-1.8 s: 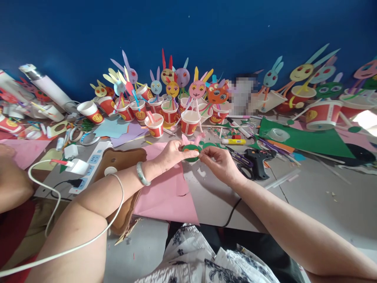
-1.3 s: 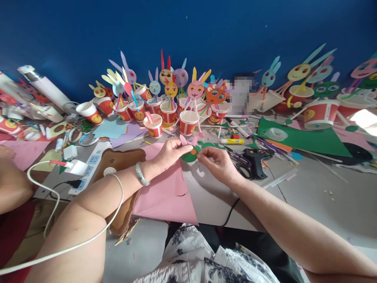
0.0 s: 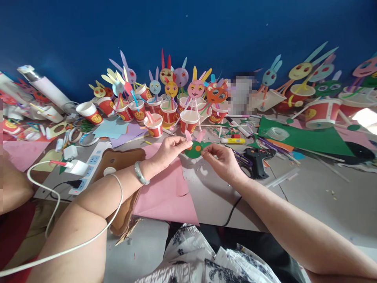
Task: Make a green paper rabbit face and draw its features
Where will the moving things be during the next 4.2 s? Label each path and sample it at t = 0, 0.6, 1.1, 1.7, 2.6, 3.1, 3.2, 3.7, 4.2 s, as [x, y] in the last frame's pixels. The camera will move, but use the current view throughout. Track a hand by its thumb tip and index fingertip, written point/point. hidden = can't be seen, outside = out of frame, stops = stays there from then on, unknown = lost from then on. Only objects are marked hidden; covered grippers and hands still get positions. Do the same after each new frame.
green paper rabbit face with pink ears: [194, 149] [197, 156] [207, 145] [202, 160] [205, 171] [204, 172] [205, 173] [200, 170] [200, 170]
large pink paper sheet: [165, 189] [165, 189] [165, 189] [165, 189] [156, 178] [153, 181] [152, 183] [152, 179] [153, 176]
right hand: [202, 151]/[207, 158] [203, 150]/[204, 156] [213, 139]/[215, 145] [203, 153]/[206, 158] [209, 166]/[204, 156] [208, 167]/[202, 153] [208, 166]/[202, 151] [232, 137]/[235, 127] [215, 148]/[213, 148]

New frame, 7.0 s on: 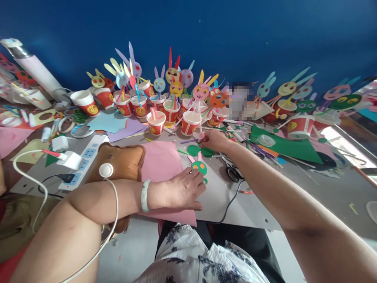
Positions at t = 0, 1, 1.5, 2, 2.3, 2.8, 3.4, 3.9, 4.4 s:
left hand: [202, 207]/[198, 187] [201, 206]/[198, 185] [199, 206]/[197, 183] [198, 207]/[197, 185] [199, 207]/[198, 182] [198, 209]/[197, 186] [199, 207]/[197, 185] [201, 206]/[197, 185] [214, 194]/[205, 172]
right hand: [201, 144]/[202, 144] [212, 173]/[212, 175] [211, 175]/[210, 177] [214, 174]/[212, 177] [217, 168]/[215, 168] [253, 133]/[250, 135] [239, 136]/[242, 138] [260, 124]/[264, 125] unknown

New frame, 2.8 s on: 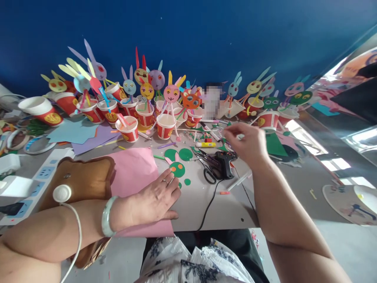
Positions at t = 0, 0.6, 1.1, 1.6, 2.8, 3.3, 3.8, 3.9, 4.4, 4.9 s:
small green paper circle: [180, 186] [180, 186] [180, 186] [180, 186] [180, 186] [180, 186] [180, 186] [180, 186] [175, 184] [172, 182]
white marker pen with black end: hidden hidden [227, 121] hidden [227, 209] [224, 191] [222, 177] [216, 179] [212, 187] [209, 187]
left hand: [178, 217]/[176, 192] [178, 215]/[175, 191] [180, 213]/[174, 191] [188, 201]/[181, 178] [195, 214]/[176, 216] [184, 197]/[182, 198] [160, 190]/[166, 192] [159, 204]/[164, 205] [160, 208]/[172, 196] [159, 199]/[171, 183]
right hand: [224, 133]/[222, 135] [215, 136]/[218, 137] [231, 122]/[235, 123] unknown

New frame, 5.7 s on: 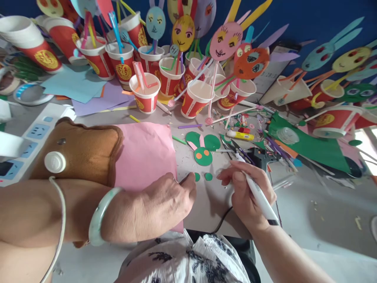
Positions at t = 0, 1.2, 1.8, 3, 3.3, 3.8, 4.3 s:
white marker pen with black end: [257, 194] [233, 192] [229, 192] [230, 191] [228, 191] [229, 190] [231, 191]
left hand: [176, 190]/[191, 178] [175, 192]/[188, 180] [175, 193]/[186, 183] [174, 191]/[181, 187] stops
right hand: [235, 170]/[228, 163] [211, 182]/[214, 183] [209, 181]/[210, 184] stops

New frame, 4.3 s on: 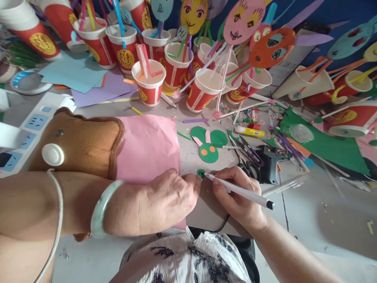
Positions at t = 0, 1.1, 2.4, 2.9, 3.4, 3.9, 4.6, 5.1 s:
white marker pen with black end: [239, 190] [274, 189] [257, 188] [247, 189] [246, 189] [249, 189] [249, 188] [247, 186]
left hand: [178, 190]/[187, 185] [178, 187]/[179, 187] [186, 189]/[206, 177] [186, 189]/[203, 177] [189, 188]/[200, 177] [186, 188]/[200, 179] [187, 188]/[203, 177] [186, 188]/[204, 177]
right hand: [215, 178]/[217, 180] [238, 173]/[241, 177] [228, 174]/[230, 180] [222, 176]/[226, 182] stops

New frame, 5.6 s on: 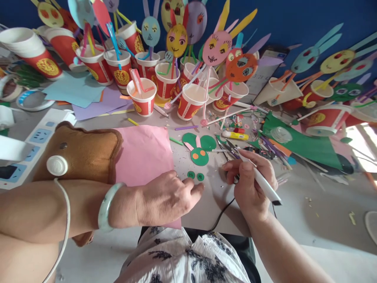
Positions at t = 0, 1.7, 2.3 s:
white marker pen with black end: [259, 178] [221, 181] [225, 185]
left hand: [181, 190]/[196, 185] [177, 165]/[193, 162] [178, 176]/[190, 177]
right hand: [241, 161]/[232, 152] [223, 179]/[207, 169] [217, 182]/[207, 176]

